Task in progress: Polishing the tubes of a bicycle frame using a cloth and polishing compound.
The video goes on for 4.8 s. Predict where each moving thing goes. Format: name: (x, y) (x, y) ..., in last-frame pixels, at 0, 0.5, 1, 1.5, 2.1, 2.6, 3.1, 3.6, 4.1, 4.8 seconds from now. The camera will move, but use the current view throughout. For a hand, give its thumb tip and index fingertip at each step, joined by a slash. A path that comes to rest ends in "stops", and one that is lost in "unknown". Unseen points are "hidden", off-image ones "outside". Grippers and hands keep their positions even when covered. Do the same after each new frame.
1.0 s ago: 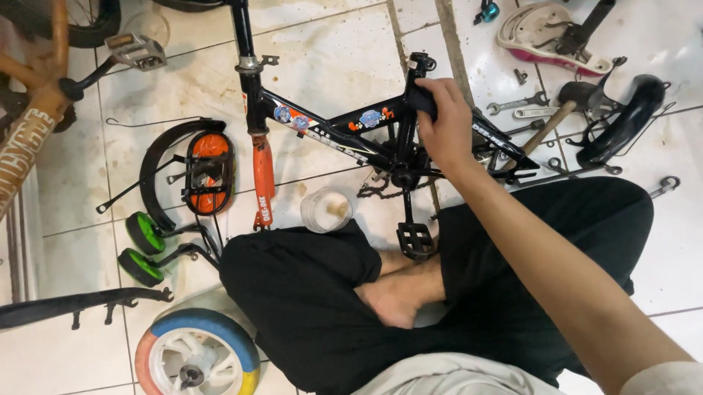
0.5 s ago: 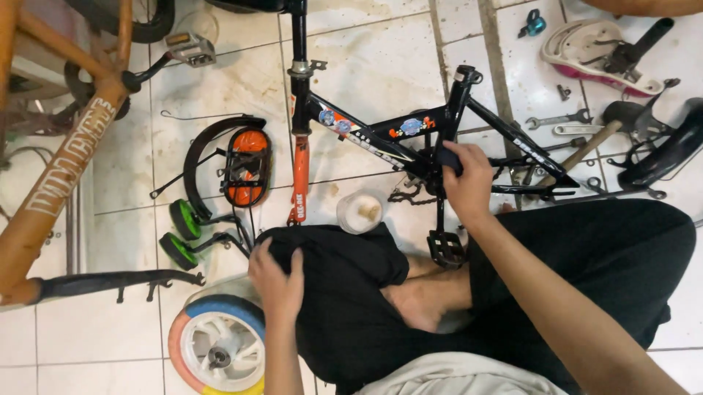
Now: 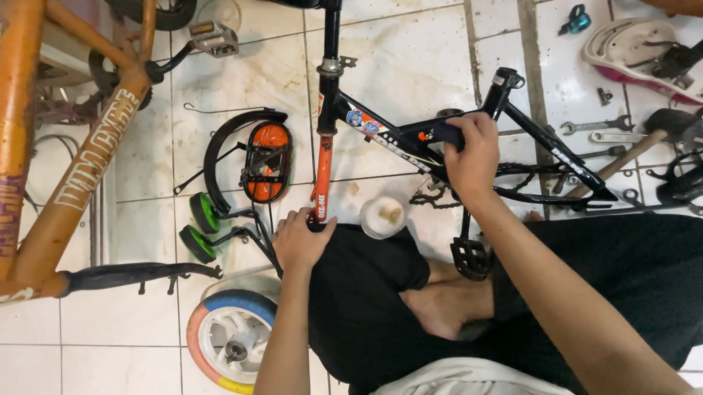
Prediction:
dark polishing cloth: (447, 134) (455, 120) (407, 135) (378, 132) (373, 133) (337, 112) (315, 35) (330, 68) (418, 141) (476, 121)
black child's bicycle frame with orange fork: (395, 139) (396, 137) (393, 136) (389, 134) (387, 133) (379, 140) (384, 138) (383, 135) (385, 133) (394, 131)
left hand: (336, 220)/(312, 214) (326, 209)/(312, 217) (323, 209)/(313, 219) (322, 207)/(313, 219) (321, 209)/(312, 220) (319, 210)/(312, 220) (316, 213)/(308, 221) (316, 211)/(309, 221) (318, 207)/(310, 219) (323, 206)/(316, 218)
right hand: (448, 138)/(449, 127) (453, 125)/(456, 112) (400, 147)/(404, 118) (369, 133)/(369, 123) (367, 135)/(370, 132) (334, 117)/(334, 114) (315, 38)/(313, 29) (325, 69)/(327, 62) (408, 138)/(412, 134) (470, 117)/(476, 111)

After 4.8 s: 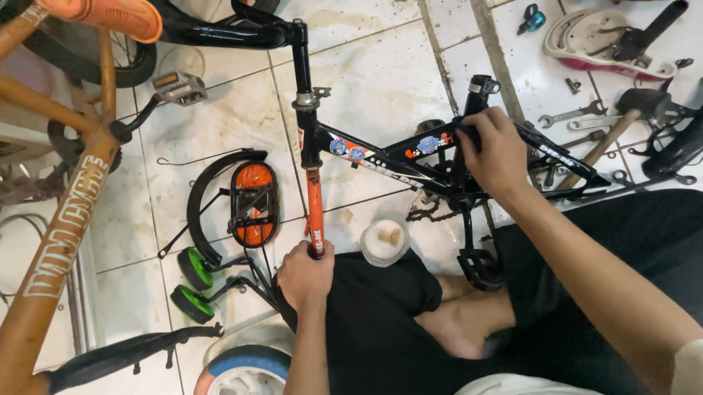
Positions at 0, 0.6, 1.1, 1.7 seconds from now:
dark polishing cloth: (468, 135) (463, 170) (462, 187) (460, 188)
right hand: (460, 132)/(466, 125) (454, 168)/(459, 164) (460, 186)/(461, 183) (462, 185)/(463, 183)

